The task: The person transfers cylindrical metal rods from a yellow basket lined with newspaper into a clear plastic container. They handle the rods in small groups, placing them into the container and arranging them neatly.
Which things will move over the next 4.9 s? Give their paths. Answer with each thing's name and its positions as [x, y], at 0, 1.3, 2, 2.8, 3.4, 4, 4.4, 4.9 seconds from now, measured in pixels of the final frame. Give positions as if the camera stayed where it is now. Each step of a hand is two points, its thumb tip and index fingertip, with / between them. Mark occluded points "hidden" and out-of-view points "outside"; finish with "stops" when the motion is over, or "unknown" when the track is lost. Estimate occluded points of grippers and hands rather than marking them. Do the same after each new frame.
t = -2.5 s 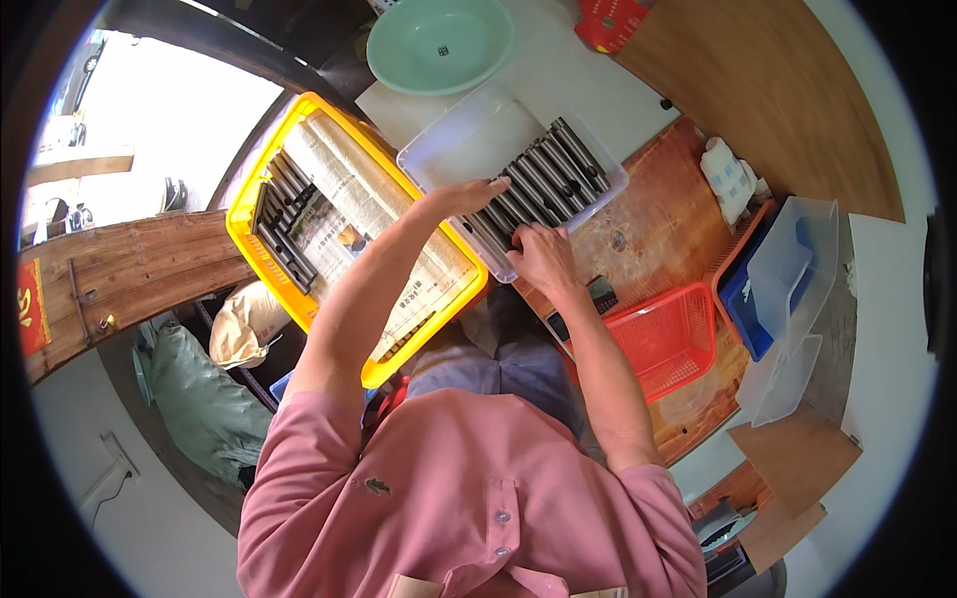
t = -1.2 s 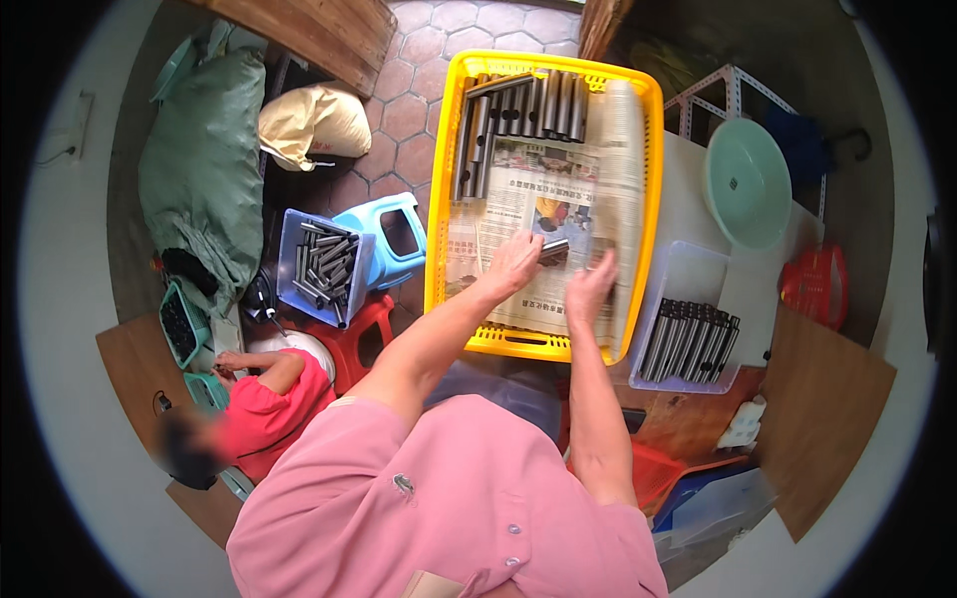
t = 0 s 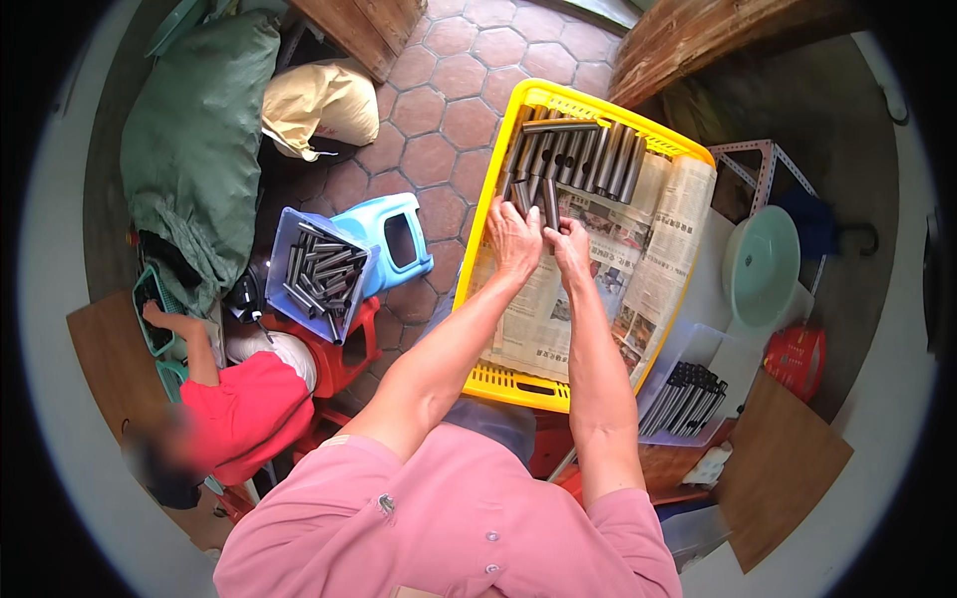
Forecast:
bunch of metal rods: [531, 202] [615, 324] [675, 392] [680, 391] [677, 394] [688, 413] stops
left hand: [537, 214]/[511, 206] [617, 342]/[608, 326] [675, 411]/[662, 388] [682, 393]/[687, 357] [696, 393]/[698, 364] [631, 348]/[637, 333] [540, 233]/[540, 212] [554, 151]/[547, 126]
right hand: [545, 229]/[550, 221] [601, 350]/[609, 328] [668, 414]/[671, 407] [684, 412]/[689, 409] [685, 413]/[693, 409] outside outside [617, 188]/[646, 183]

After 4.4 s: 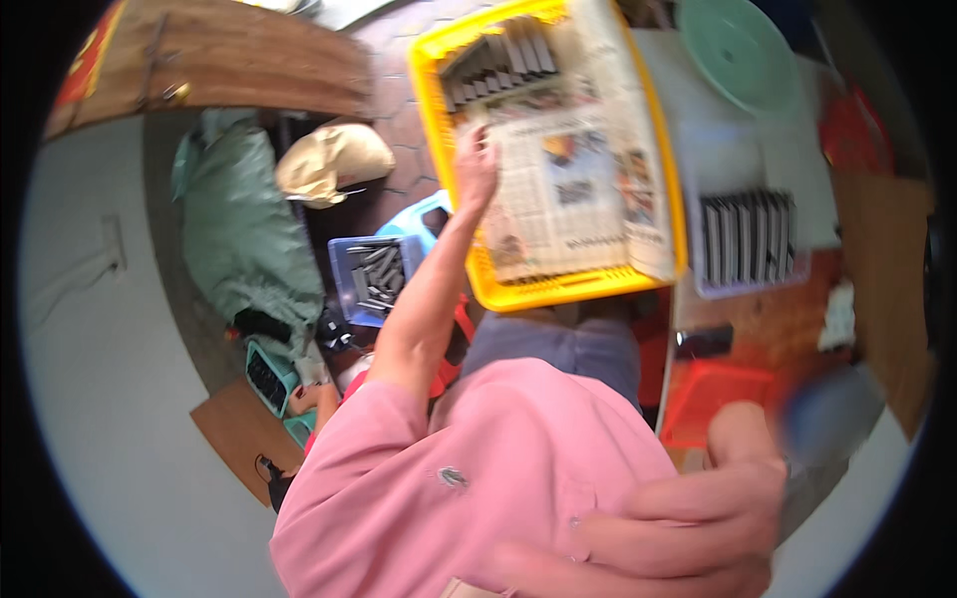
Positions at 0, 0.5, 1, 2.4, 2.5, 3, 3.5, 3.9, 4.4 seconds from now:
bunch of metal rods: [525, 51] [518, 51] [522, 57] [746, 198] [731, 183] [690, 166] [675, 162] [673, 155] [718, 155]
single metal rod: hidden hidden hidden [776, 221] [779, 214] [789, 230] [785, 216] [783, 216] [800, 201]
left hand: [494, 141]/[484, 127] [476, 80]/[460, 67] [533, 64]/[527, 89] [760, 220]/[750, 216] [746, 206]/[738, 202] [710, 187]/[701, 181] [695, 181]/[687, 178] [692, 177]/[684, 173] [728, 179]/[720, 172]
right hand: outside [529, 67]/[558, 49] [524, 88]/[535, 79] [778, 245]/[788, 238] [780, 240]/[790, 234] [773, 251]/[787, 249] [770, 243]/[783, 241] [771, 244]/[783, 241] [787, 205]/[791, 200]

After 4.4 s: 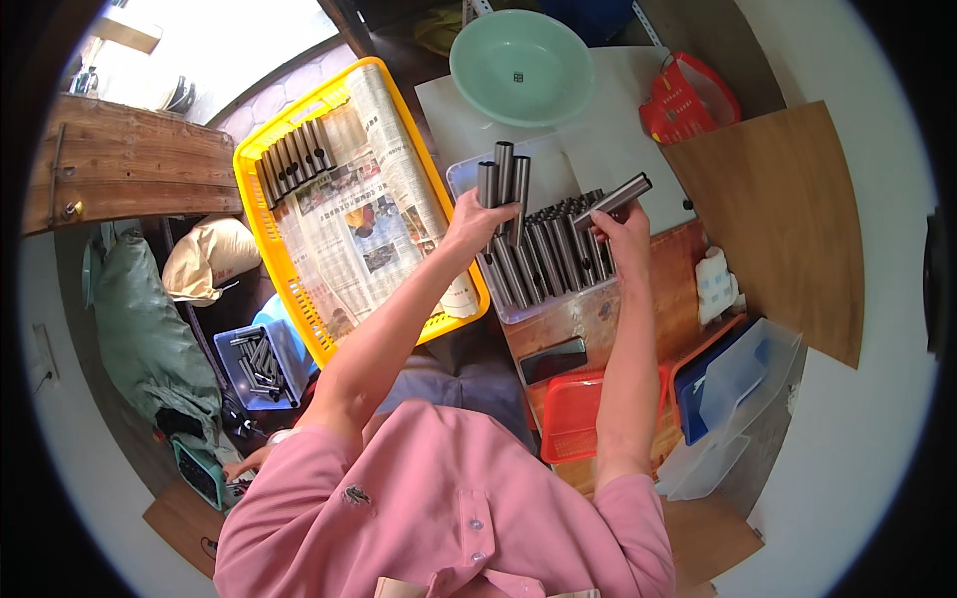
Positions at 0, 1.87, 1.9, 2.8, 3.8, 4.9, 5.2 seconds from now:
bunch of metal rods: [502, 185] [575, 155] stops
left hand: [517, 206]/[511, 201] [558, 178]/[556, 153] [559, 178]/[556, 152] [553, 173]/[554, 175] [555, 162]/[564, 171] [291, 167]/[273, 177] [295, 162]/[268, 176]
right hand: [597, 209]/[603, 203] [592, 163]/[588, 161] [593, 162]/[588, 161] [593, 165]/[582, 164] [603, 173]/[594, 174] [334, 177]/[338, 164] [313, 158]/[334, 139]

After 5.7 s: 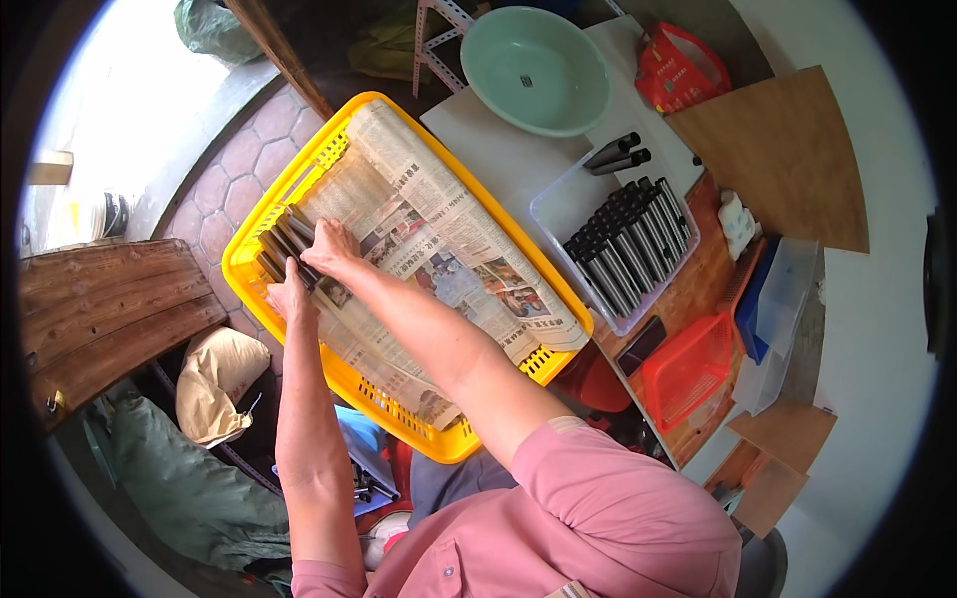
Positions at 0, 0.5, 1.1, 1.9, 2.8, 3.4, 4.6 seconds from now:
bunch of metal rods: [292, 248] [297, 252] [335, 276] [597, 209] [563, 197] [569, 196] [550, 206]
left hand: [295, 255]/[280, 280] [297, 252]/[308, 265] [337, 286]/[348, 279] [557, 200]/[540, 196] [501, 383]/[497, 374] [464, 390]/[460, 379] [466, 400]/[462, 391]
right hand: [309, 251]/[321, 233] [305, 272]/[311, 270] [351, 313]/[351, 287] [570, 197]/[562, 203] [568, 206]/[566, 188] [542, 216]/[544, 203] [573, 170]/[569, 159]

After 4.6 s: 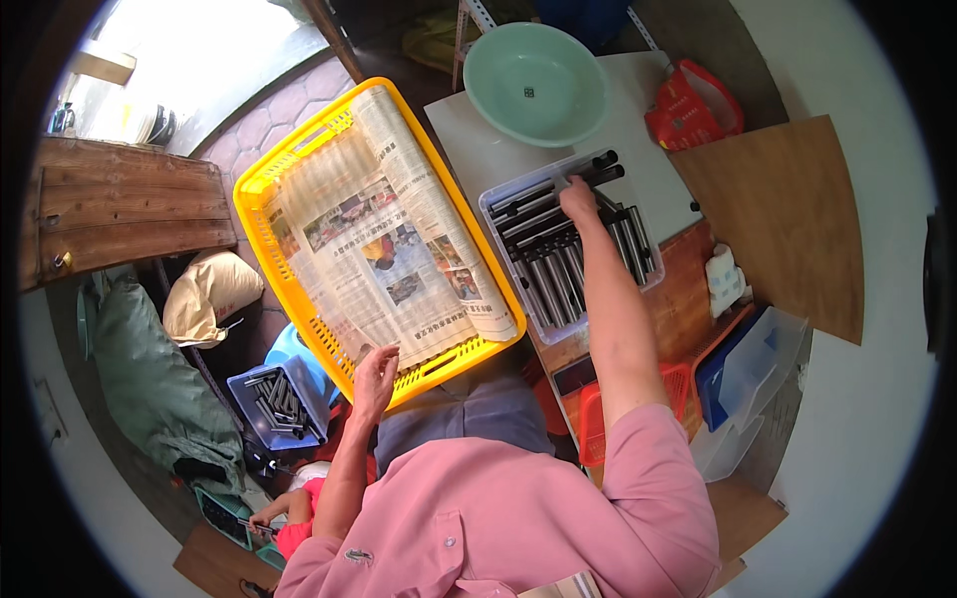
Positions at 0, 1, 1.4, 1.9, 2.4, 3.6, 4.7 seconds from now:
left hand: [395, 358]/[395, 350] [388, 362]/[387, 353] [378, 364]/[378, 355] [380, 368]/[380, 361] [383, 366]/[383, 357] [465, 339]/[468, 328] [524, 346]/[533, 303]
right hand: [566, 187]/[568, 177] [574, 214]/[572, 204] [578, 224]/[573, 207] [558, 229]/[561, 205] [568, 212]/[567, 206] [528, 252]/[517, 252] [565, 223]/[563, 223]

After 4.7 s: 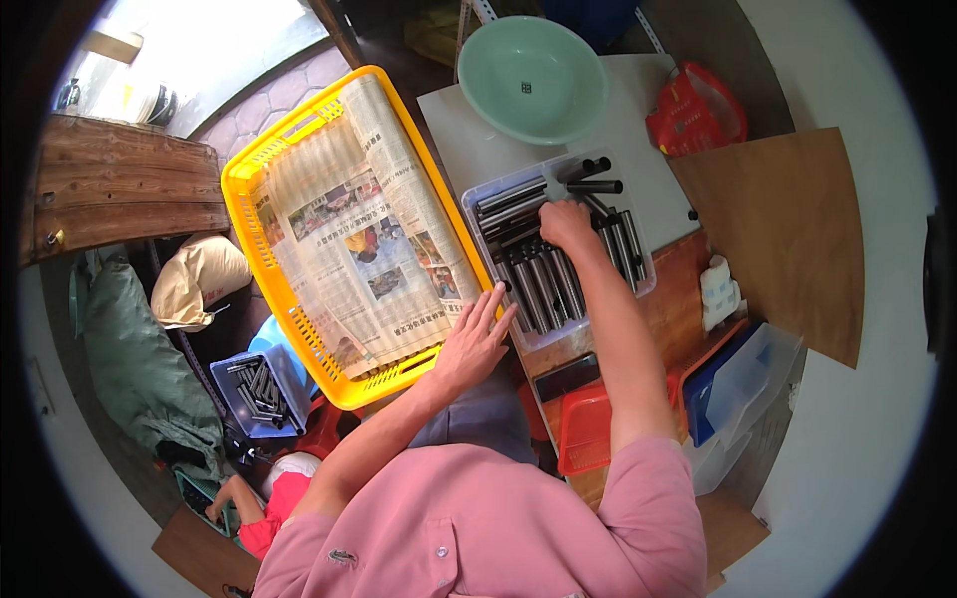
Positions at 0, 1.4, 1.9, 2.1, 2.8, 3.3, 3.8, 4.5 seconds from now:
newspaper sheet: [363, 238] [363, 238] [363, 238] [363, 238] [363, 238] [363, 238] [364, 243] [335, 274]
right hand: [553, 223]/[551, 223] [558, 223]/[556, 222] [558, 226]/[561, 219] [552, 225]/[563, 212] [543, 222]/[559, 210] [550, 190]/[559, 174] [439, 262]/[440, 247] [379, 314]/[391, 304]

